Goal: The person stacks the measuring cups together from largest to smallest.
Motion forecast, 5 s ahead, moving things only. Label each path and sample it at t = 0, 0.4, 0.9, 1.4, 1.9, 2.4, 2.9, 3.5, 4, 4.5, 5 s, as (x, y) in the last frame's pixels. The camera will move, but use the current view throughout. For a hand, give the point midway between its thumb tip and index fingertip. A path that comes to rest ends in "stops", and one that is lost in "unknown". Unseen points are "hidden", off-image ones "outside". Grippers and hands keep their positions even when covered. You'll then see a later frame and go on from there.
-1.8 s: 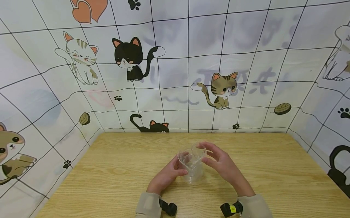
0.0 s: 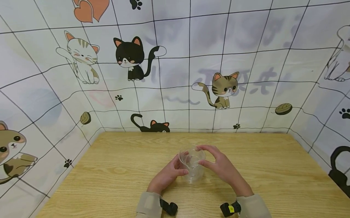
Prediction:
small clear plastic measuring cup: (196, 158) (196, 157) (194, 158) (192, 158) (190, 158) (189, 160) stops
right hand: (200, 154) (201, 154) (199, 154) (196, 153) (194, 154) (193, 157) unknown

